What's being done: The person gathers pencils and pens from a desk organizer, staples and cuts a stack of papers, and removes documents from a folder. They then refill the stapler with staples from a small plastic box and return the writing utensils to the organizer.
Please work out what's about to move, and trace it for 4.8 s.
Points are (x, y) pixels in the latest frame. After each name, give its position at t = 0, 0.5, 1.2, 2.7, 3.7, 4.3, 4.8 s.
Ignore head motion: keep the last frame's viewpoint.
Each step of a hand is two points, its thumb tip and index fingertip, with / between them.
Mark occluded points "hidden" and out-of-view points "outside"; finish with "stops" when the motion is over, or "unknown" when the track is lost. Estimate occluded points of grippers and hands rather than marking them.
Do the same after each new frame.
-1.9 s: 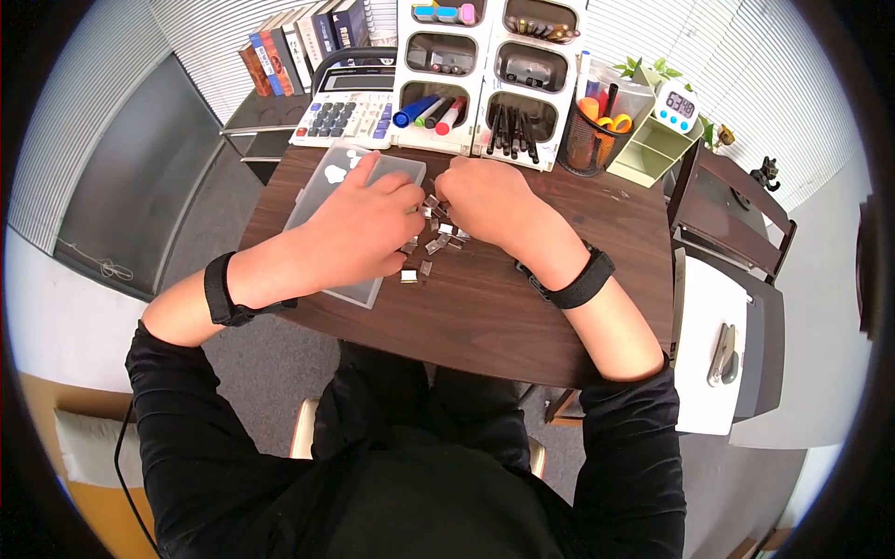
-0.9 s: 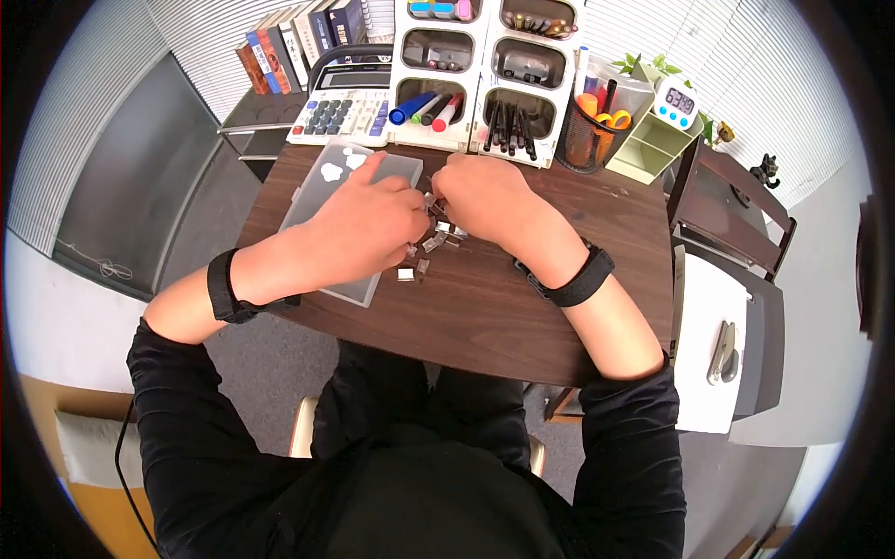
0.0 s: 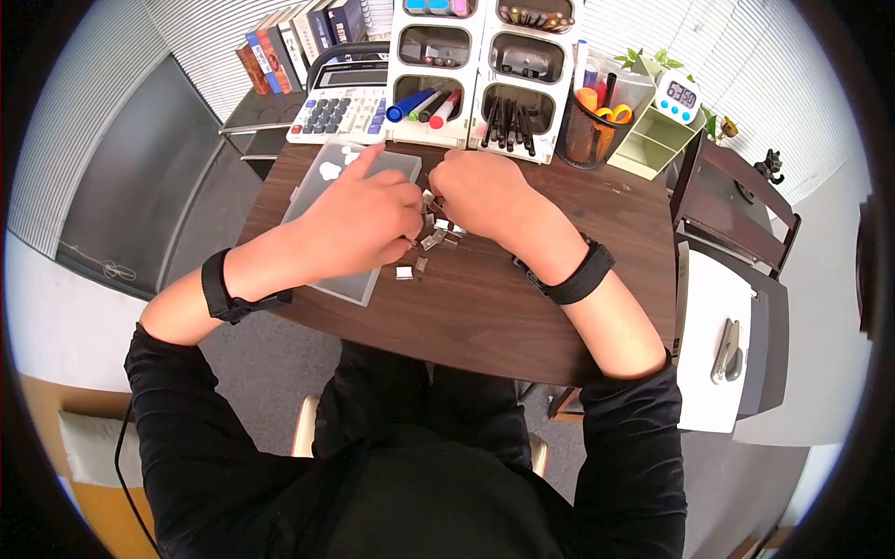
short silver staple strip: (404, 273) (405, 273) (357, 230) hidden hidden hidden hidden
left hand: (394, 242)/(402, 235) (384, 265)/(395, 240) (341, 232)/(346, 223) (360, 203)/(361, 192) (349, 206)/(349, 196) (404, 202)/(408, 190) (401, 203)/(401, 192)
right hand: (454, 195)/(450, 193) (452, 195)/(449, 193) (452, 197)/(449, 193) (450, 196)/(450, 193) (418, 201)/(413, 195) (453, 193)/(446, 191) (442, 198)/(442, 186)

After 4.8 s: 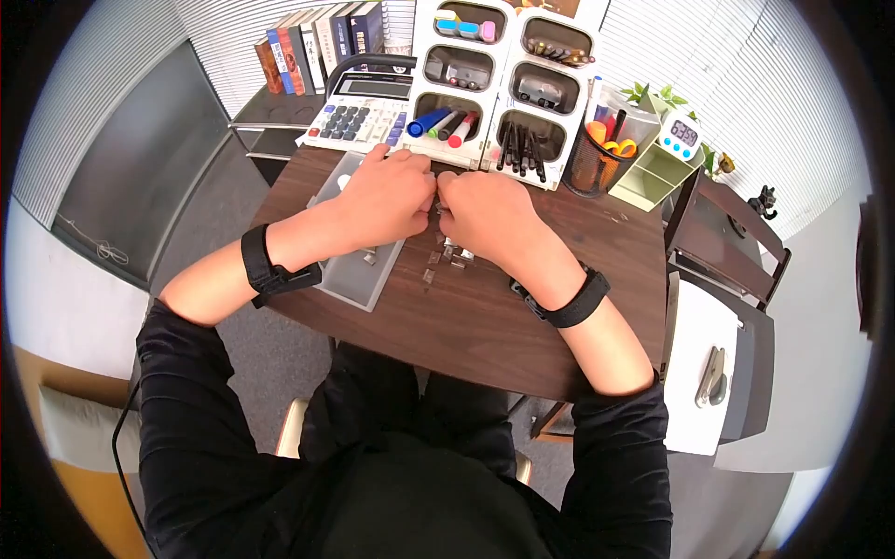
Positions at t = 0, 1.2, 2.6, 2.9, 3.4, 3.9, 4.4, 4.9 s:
left hand: (413, 215)/(415, 205) (354, 210)/(354, 205) (357, 235)/(364, 226) (375, 238)/(381, 229) (426, 272)/(428, 258) (423, 263)/(420, 257) (352, 256)/(352, 247) (347, 219)/(350, 202)
right hand: (454, 215)/(455, 203) (404, 232)/(402, 226) (410, 221)/(412, 219) (444, 229)/(441, 223) (459, 242)/(458, 234) (458, 226)/(461, 217) (400, 232)/(409, 227) (473, 232)/(471, 211)

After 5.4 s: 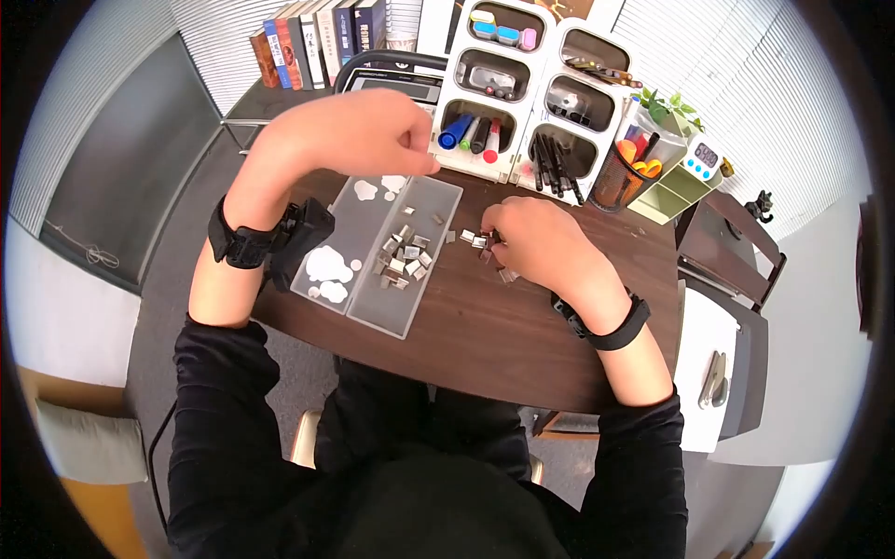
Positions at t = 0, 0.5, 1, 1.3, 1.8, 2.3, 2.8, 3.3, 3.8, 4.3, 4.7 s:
left hand: (426, 167)/(403, 159) (427, 131)/(406, 124) (438, 149)/(424, 138) (440, 153)/(427, 141) (442, 158)/(429, 145) (445, 154)/(435, 137) (448, 158)/(438, 137) (446, 156)/(439, 134) (446, 158)/(446, 134) (448, 159)/(449, 134) (443, 154)/(444, 128)
right hand: (501, 246)/(499, 234) (479, 241)/(476, 230) (478, 238)/(480, 234) (482, 237)/(483, 234) (479, 237)/(480, 230) (480, 243)/(481, 232) (456, 240)/(457, 223) (466, 253)/(468, 243) (457, 263)/(459, 248) (461, 249)/(471, 247) (449, 245)/(445, 236)

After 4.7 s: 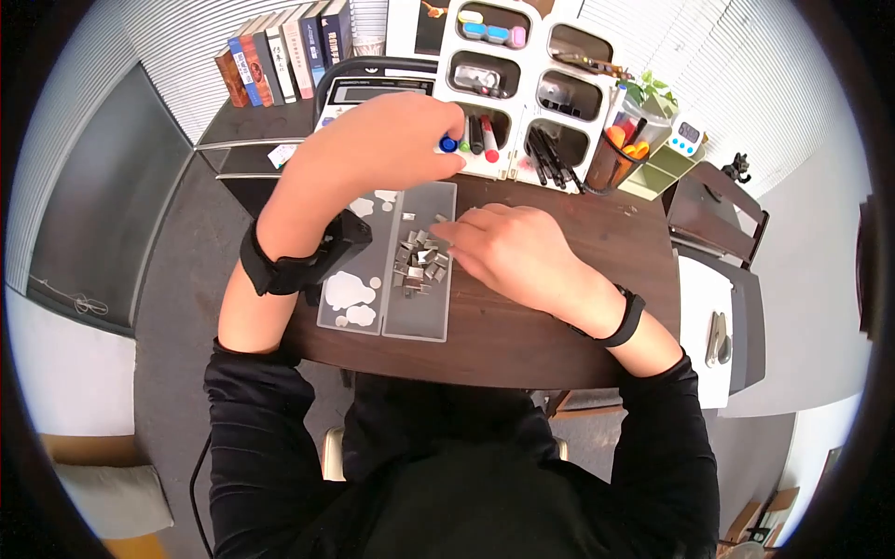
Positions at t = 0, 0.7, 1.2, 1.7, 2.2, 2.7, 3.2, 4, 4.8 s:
bunch of black pens: (558, 161) (558, 161) (558, 161) (558, 161) (566, 149) (578, 150) (571, 158) stops
left hand: (454, 159)/(449, 133) (486, 224)/(489, 204) (519, 238)/(526, 225) (521, 232)/(520, 227) (496, 222)/(502, 218) (409, 232)/(418, 228) (472, 218)/(480, 204) (438, 219)/(447, 210) (489, 226)/(485, 221)
right hand: (468, 249)/(462, 240) (644, 150)/(641, 130) (612, 166)/(610, 151) (587, 199)/(567, 148) (566, 161)/(560, 146) (583, 158)/(577, 142) (576, 172)/(571, 151) (572, 183)/(564, 159) (578, 183)/(569, 159)

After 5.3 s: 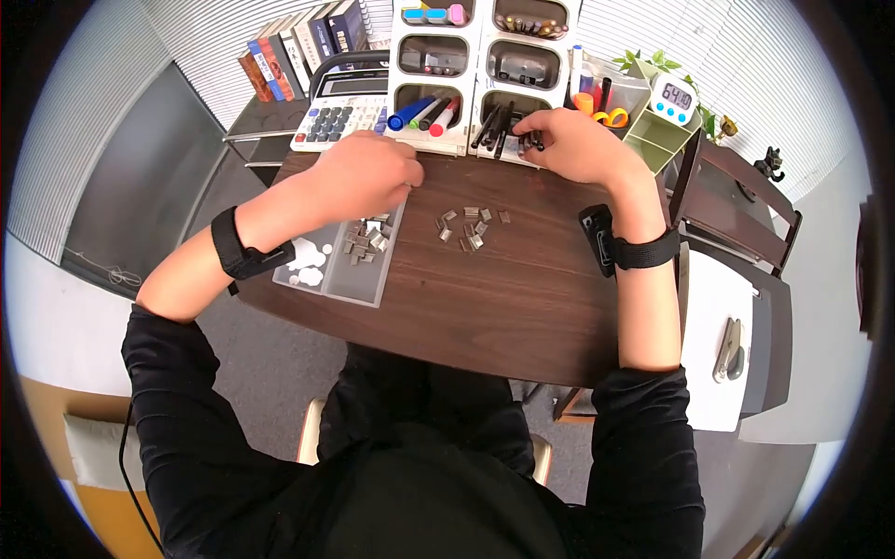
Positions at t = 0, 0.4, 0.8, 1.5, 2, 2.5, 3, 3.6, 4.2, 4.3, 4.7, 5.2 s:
short silver staple strip: (445, 233) (445, 233) (445, 233) (445, 233) (445, 233) (451, 244) (375, 185) hidden hidden hidden hidden hidden
short silver staple strip: (471, 211) (471, 211) (471, 211) (471, 211) (471, 211) (471, 211) (471, 211) (473, 214) (390, 197) (394, 198) hidden hidden
left hand: (399, 193)/(401, 185) (448, 212)/(451, 204) (388, 176)/(395, 172) (426, 213)/(435, 209) (394, 196)/(403, 188) (436, 247)/(434, 236) (375, 193)/(376, 183) (462, 217)/(468, 208) (375, 202)/(381, 192) (362, 211)/(371, 199) (360, 230)/(383, 218) (372, 209)/(381, 205)

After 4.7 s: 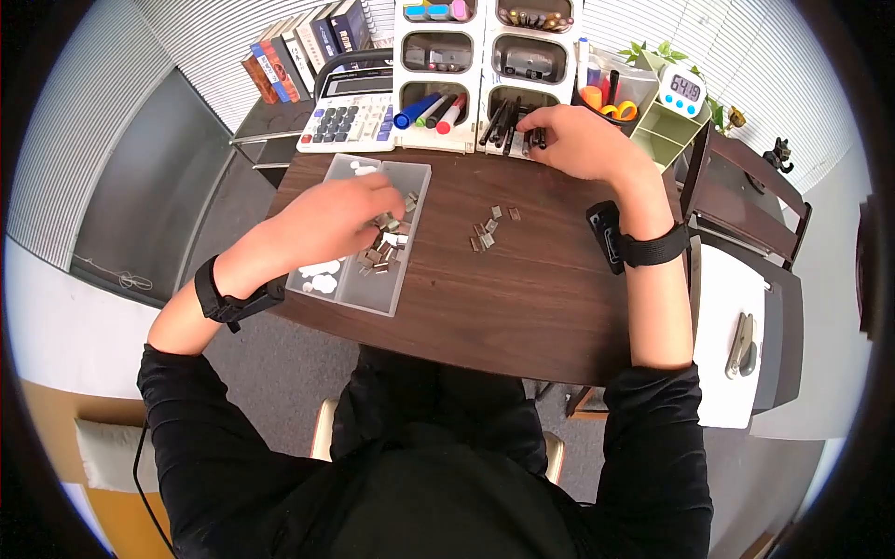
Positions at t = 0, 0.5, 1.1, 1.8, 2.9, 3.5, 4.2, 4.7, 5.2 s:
short silver staple strip: (487, 240) (487, 240) (487, 240) (487, 240) (487, 240) (487, 240) (436, 214) hidden hidden
left hand: (369, 231)/(391, 219) (380, 209)/(389, 205) (468, 240)/(479, 231) (465, 230)/(464, 225) (456, 242)/(457, 230) (442, 219)/(456, 201) (431, 220)/(431, 210) (460, 216)/(473, 199) (439, 215)/(437, 205)

